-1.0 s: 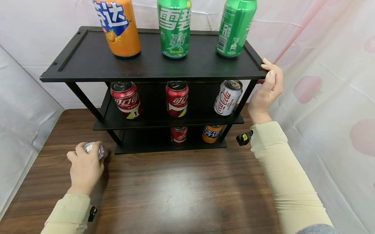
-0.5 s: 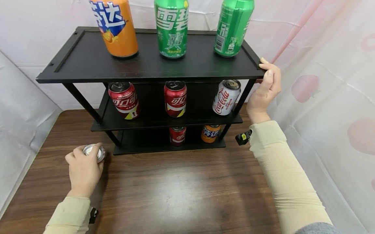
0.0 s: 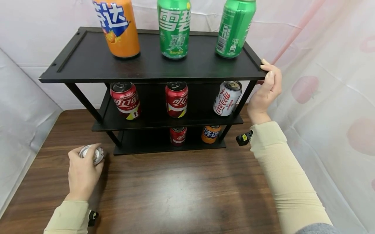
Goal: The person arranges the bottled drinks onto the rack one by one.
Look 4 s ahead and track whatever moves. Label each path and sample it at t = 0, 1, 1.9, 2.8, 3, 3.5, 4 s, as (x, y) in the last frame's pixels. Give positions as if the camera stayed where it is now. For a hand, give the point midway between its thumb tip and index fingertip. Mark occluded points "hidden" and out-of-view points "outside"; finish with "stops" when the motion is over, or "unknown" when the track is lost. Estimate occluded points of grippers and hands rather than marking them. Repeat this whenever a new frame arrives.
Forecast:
silver-white soda can: (93, 155) (113, 152) (130, 142) (140, 136) stops
left hand: (96, 154) (117, 150) (134, 141) (141, 132) (141, 132) (141, 130) (138, 129)

